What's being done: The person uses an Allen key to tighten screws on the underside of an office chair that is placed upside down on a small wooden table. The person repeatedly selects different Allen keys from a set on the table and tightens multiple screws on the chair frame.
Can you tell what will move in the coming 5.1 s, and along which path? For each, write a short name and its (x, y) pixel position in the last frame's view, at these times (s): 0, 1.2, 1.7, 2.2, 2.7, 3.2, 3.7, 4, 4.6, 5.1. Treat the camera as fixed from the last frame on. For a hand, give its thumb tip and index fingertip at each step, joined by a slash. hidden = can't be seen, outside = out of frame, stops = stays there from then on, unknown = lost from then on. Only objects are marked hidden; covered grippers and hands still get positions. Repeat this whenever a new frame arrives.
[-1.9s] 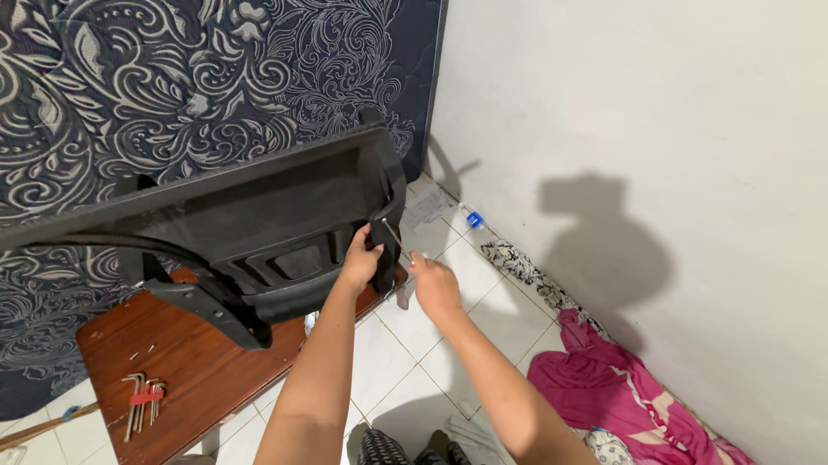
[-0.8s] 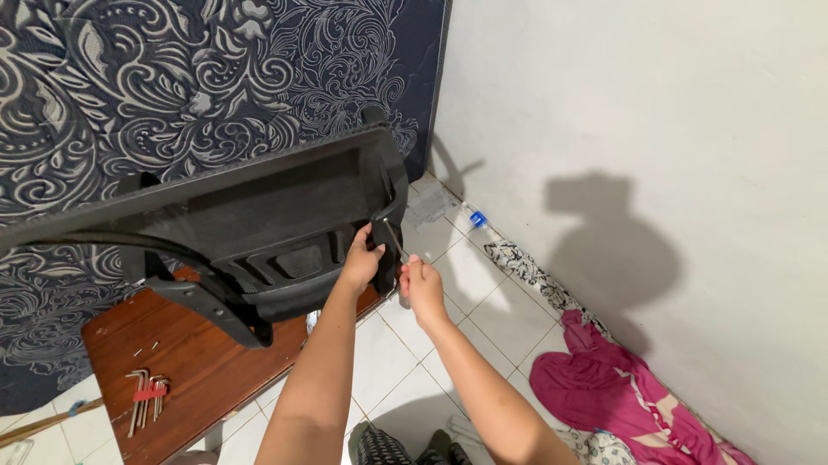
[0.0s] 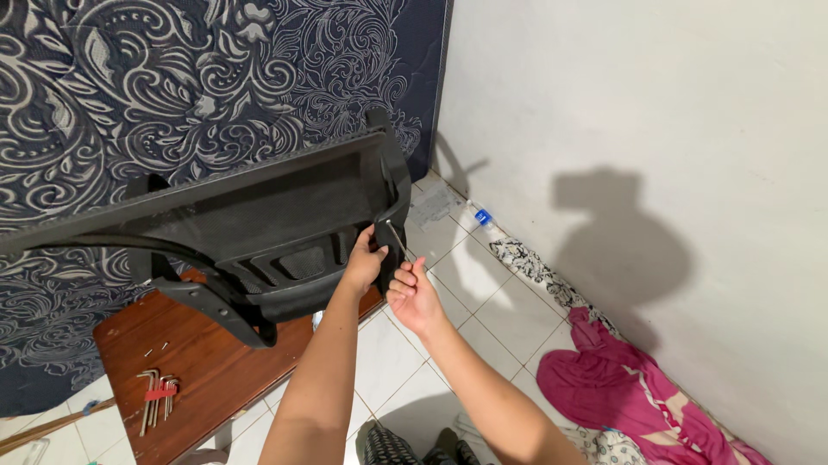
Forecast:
right hand: (423, 257)/(410, 268) (419, 267)/(412, 272) (431, 259)/(416, 273) (419, 259)/(406, 264) (410, 260)/(407, 259) (408, 267)/(405, 256) (404, 269)/(397, 258) (420, 262)/(400, 265) (418, 269)/(412, 265) (418, 264)/(407, 272)

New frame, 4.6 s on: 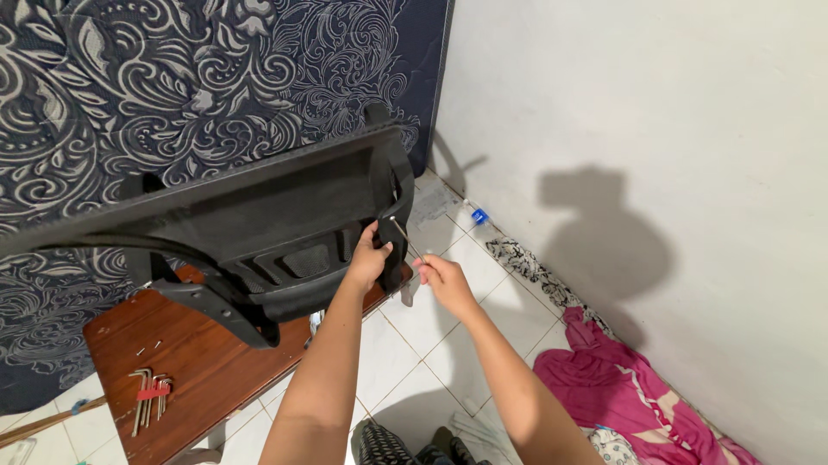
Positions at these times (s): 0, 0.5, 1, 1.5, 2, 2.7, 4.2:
right hand: (422, 267)/(416, 264) (422, 262)/(411, 270) (416, 261)/(416, 258) (418, 261)/(402, 275) (418, 271)/(411, 262) stops

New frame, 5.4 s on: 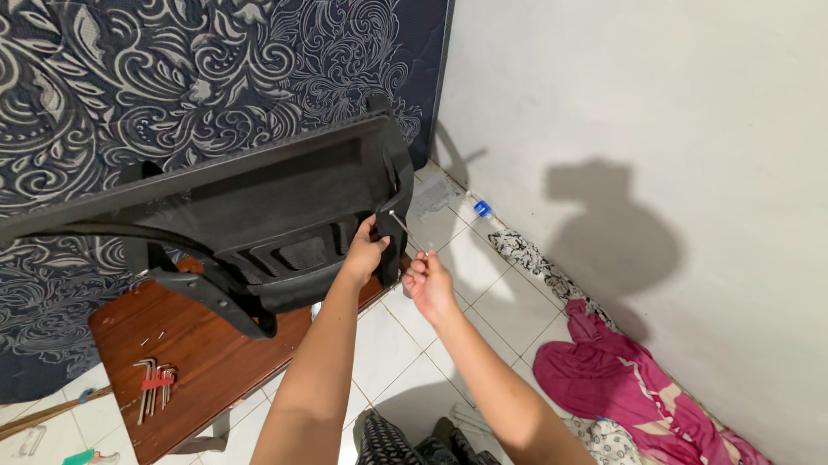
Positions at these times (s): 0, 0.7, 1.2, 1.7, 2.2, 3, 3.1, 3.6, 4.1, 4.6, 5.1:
left hand: (389, 239)/(380, 215) (386, 237)/(379, 214) (388, 238)/(379, 214) (387, 237)/(380, 214) (387, 238)/(379, 216) (387, 231)/(389, 232) (390, 224)/(400, 231) (397, 215)/(398, 214) (397, 216)/(399, 215) (399, 217)/(401, 215) (390, 212)/(400, 216)
right hand: (432, 250)/(422, 259) (415, 255)/(406, 241) (416, 250)/(406, 252) (422, 250)/(413, 245) (420, 256)/(410, 252) (423, 253)/(414, 242) (418, 252)/(410, 257) (428, 253)/(424, 243) (430, 247)/(418, 255) (421, 262)/(420, 256) (417, 263)/(419, 258)

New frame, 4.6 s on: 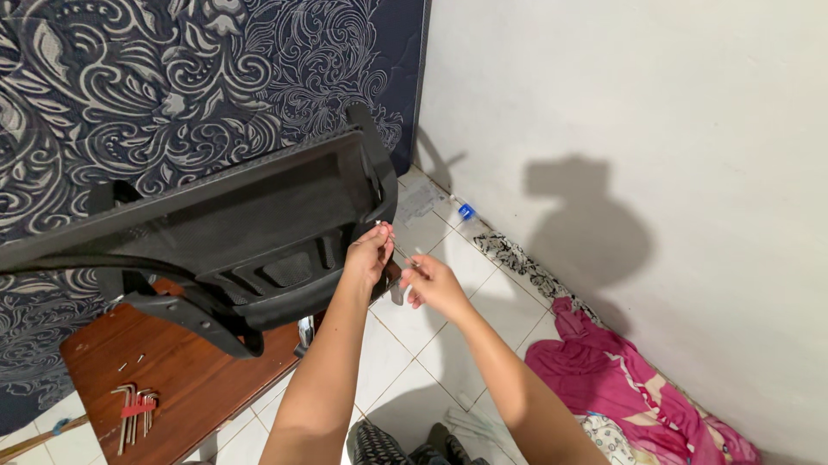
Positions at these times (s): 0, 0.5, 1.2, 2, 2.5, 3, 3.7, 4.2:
silver Allen key: (400, 253) (396, 252) (398, 263) (192, 415) (75, 452) (101, 352) (191, 352) (151, 356)
small silver screw: (378, 223) (379, 224) (374, 234) (179, 371) outside (63, 408) (168, 356) (172, 349)
left hand: (385, 228)/(387, 226) (376, 223)/(386, 226) (377, 237)/(382, 242) (168, 373)/(182, 376) outside (60, 416)/(55, 424) (161, 356)/(159, 364) (90, 340)/(93, 339)
right hand: (409, 273)/(408, 267) (406, 275)/(407, 270) (411, 291)/(410, 284) (240, 402)/(226, 403) (117, 441)/(116, 441) (126, 354)/(126, 360) (201, 362)/(199, 368) (169, 376)/(162, 379)

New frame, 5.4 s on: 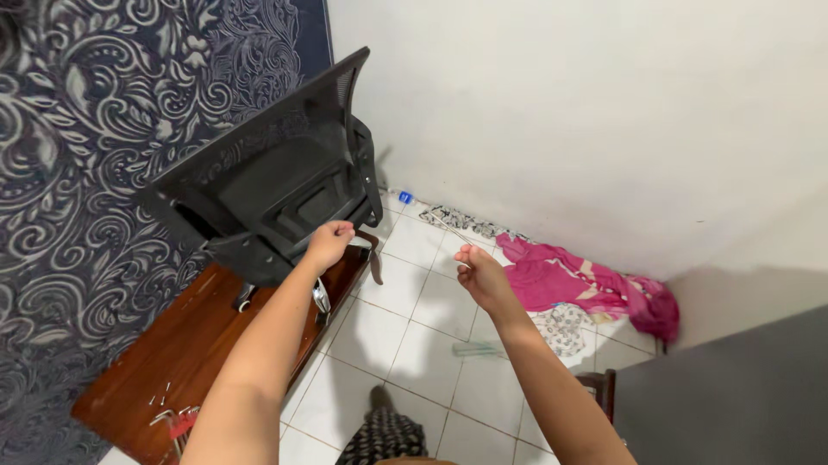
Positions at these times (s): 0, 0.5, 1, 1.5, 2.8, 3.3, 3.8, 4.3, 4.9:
silver Allen key: (457, 253) (415, 194) (398, 189) (398, 181) (387, 202) (386, 203) (389, 195) stops
black office chair: (278, 187) (283, 200) (279, 211) (278, 212) (281, 199) stops
left hand: (351, 232)/(349, 226) (381, 195)/(366, 180) (387, 190)/(368, 179) (379, 194)/(364, 184) (390, 210)/(363, 181) (401, 205)/(360, 181) (401, 204)/(360, 180) (397, 203)/(358, 184) (394, 202)/(362, 184)
right hand: (473, 248)/(465, 251) (431, 202)/(425, 206) (417, 196)/(410, 202) (412, 189)/(408, 191) (397, 220)/(391, 226) (399, 219)/(397, 224) (402, 210)/(405, 213) (403, 204)/(402, 207) (401, 206)/(396, 211)

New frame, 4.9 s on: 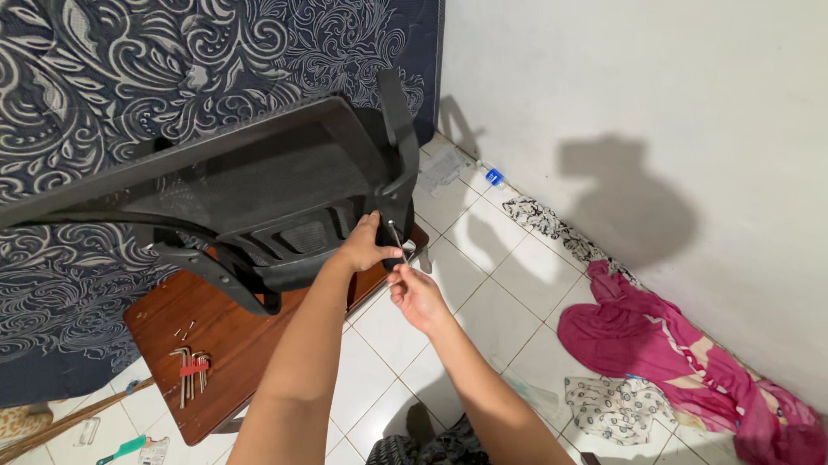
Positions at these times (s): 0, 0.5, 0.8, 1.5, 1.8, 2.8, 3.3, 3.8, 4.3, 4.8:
right hand: (405, 265)/(397, 270) (415, 273)/(409, 273) (418, 271)/(405, 284) (404, 275)/(410, 274) (414, 267)/(406, 270) (416, 274)/(401, 286) (405, 273)/(406, 272) (418, 265)/(405, 268) (410, 285)/(409, 273) (418, 272)/(402, 281)

